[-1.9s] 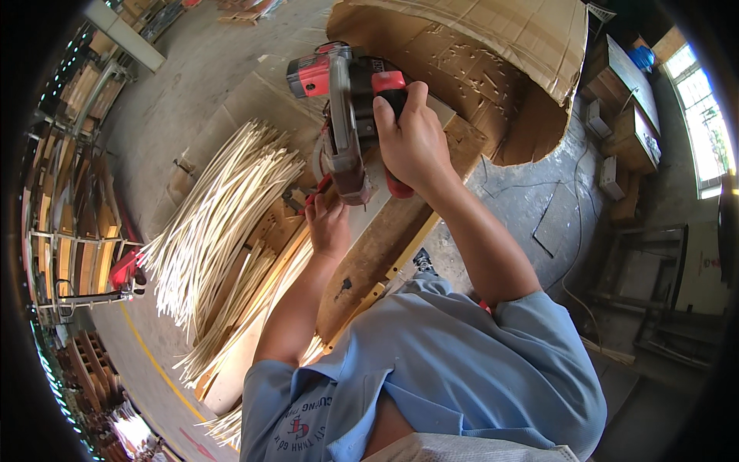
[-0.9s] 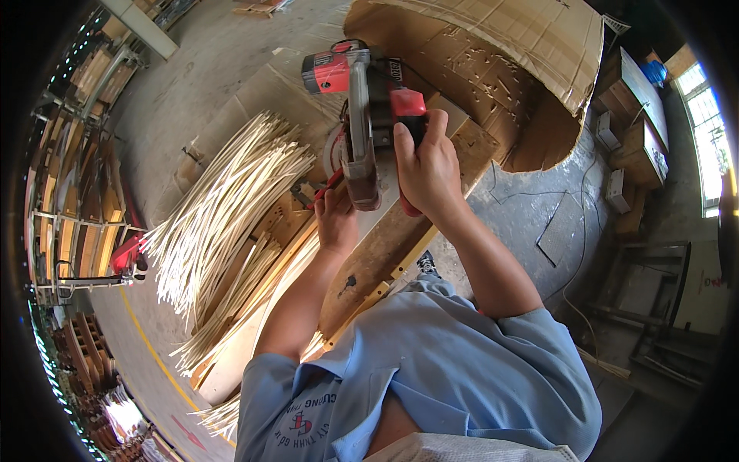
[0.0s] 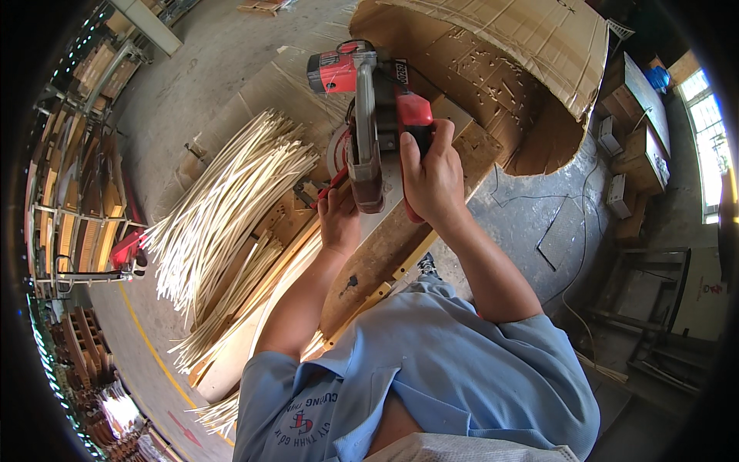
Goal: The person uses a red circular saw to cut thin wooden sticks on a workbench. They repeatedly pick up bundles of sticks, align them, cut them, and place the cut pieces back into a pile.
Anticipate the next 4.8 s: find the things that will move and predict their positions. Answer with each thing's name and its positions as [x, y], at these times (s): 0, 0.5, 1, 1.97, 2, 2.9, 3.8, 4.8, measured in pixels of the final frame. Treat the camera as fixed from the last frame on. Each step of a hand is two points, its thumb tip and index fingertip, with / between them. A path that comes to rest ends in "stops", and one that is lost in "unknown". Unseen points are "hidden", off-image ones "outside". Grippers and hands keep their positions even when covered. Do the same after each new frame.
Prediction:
red circular miter saw: [371, 112] [371, 114] [370, 116] [371, 106] [368, 102] [381, 72] stops
small bundle of thin pale sticks: [290, 275] [289, 275] [289, 275] [286, 275] [285, 277] [273, 291] [181, 272] [194, 204]
left hand: [355, 208]/[361, 196] [356, 207]/[362, 196] [357, 206]/[363, 196] [357, 212]/[363, 198] [356, 212]/[362, 198] [360, 206]/[362, 195] [321, 318]/[313, 313] [261, 331]/[261, 325]
right hand: [405, 137]/[431, 126] [405, 142]/[430, 129] [406, 150]/[430, 135] [404, 114]/[431, 109] [402, 99]/[430, 97] [373, 213]/[360, 204] [261, 195]/[261, 184] [239, 144]/[254, 118]

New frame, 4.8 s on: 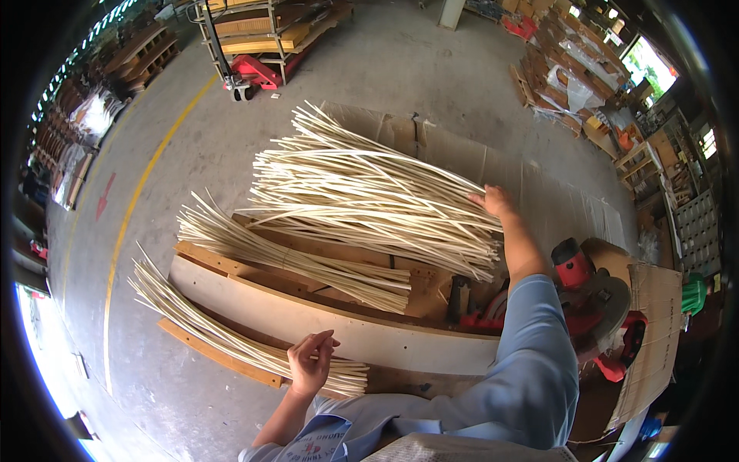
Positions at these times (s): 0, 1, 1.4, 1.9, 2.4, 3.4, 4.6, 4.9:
small bundle of thin pale sticks: hidden hidden [235, 324] [238, 327] [236, 344] [242, 327] [483, 198] [539, 173]
left hand: [327, 339]/[332, 335] [261, 369]/[269, 365] [302, 373]/[319, 384] [313, 367]/[320, 372] [309, 365]/[316, 375] [311, 368]/[306, 359] [404, 399]/[395, 346] [469, 393]/[477, 370]
right hand: [463, 193]/[485, 190] [289, 356]/[297, 346] [291, 350]/[301, 342] [296, 349]/[301, 341] [287, 371]/[297, 357] [296, 340]/[302, 328] [390, 357]/[397, 362] [400, 351]/[420, 324]

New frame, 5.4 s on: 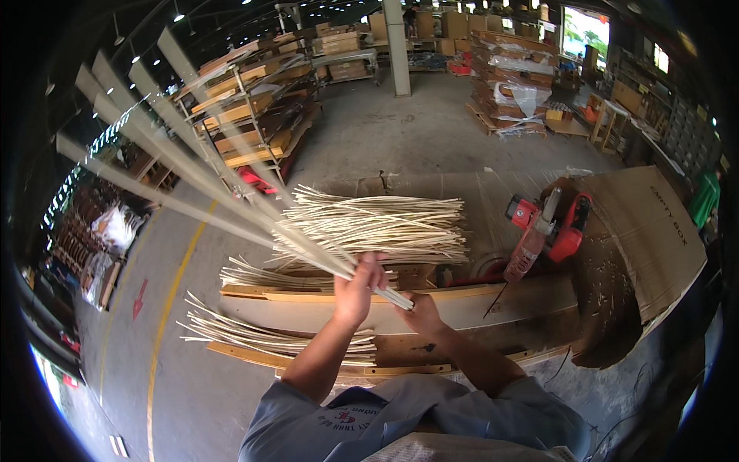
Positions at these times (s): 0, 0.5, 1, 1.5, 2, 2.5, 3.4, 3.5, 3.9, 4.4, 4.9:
small bundle of thin pale sticks: [271, 225] [358, 294] [386, 316] [400, 306] stops
left hand: [370, 256]/[384, 260] [408, 332]/[406, 319] [377, 326]/[378, 305] [401, 315]/[395, 304] [396, 314]/[385, 306] [397, 315]/[386, 305] [398, 310]/[394, 299] stops
right hand: [392, 305]/[396, 304] [443, 326]/[447, 319] [450, 319]/[452, 316] [448, 322]/[462, 296] [450, 323]/[467, 297] [455, 325]/[466, 302] [456, 327]/[476, 300] [458, 328]/[477, 302] [458, 324]/[475, 300] stops

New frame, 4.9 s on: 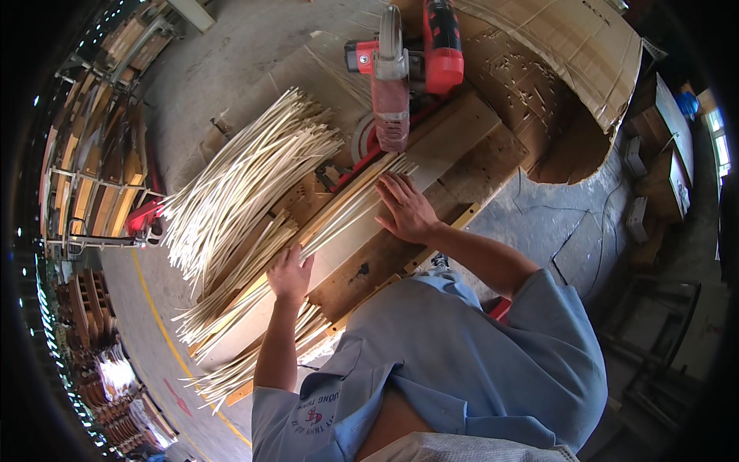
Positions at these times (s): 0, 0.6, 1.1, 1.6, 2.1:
left hand: [312, 252]/[299, 248] [313, 254]/[304, 245] [373, 209]/[375, 189] [379, 208]/[379, 189] [380, 209]/[378, 190]
right hand: [378, 218]/[379, 183] [376, 218]/[377, 181] [377, 218]/[376, 178] [415, 159]/[413, 152] [412, 157]/[406, 154]

